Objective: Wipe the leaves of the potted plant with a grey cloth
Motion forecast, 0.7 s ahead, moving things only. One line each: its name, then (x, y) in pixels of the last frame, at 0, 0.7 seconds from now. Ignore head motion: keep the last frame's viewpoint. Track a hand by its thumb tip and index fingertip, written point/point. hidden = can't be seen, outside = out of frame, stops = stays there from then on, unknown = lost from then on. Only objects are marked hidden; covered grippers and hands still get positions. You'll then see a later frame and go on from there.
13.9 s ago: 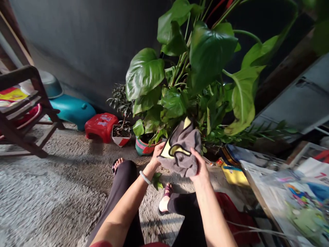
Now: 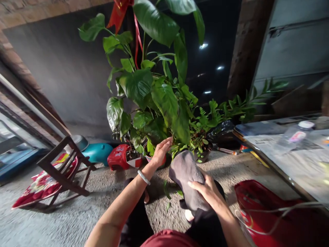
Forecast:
left hand: (171, 140)/(172, 138) (175, 173)/(172, 154)

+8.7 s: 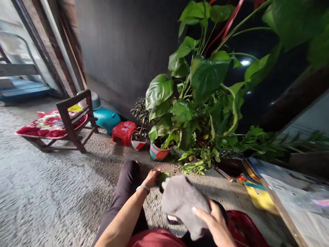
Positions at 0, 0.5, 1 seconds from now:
grey cloth: hidden (179, 197) (209, 152)
left hand: (163, 169)/(160, 171) (165, 166)/(162, 167) (190, 152)/(192, 148)

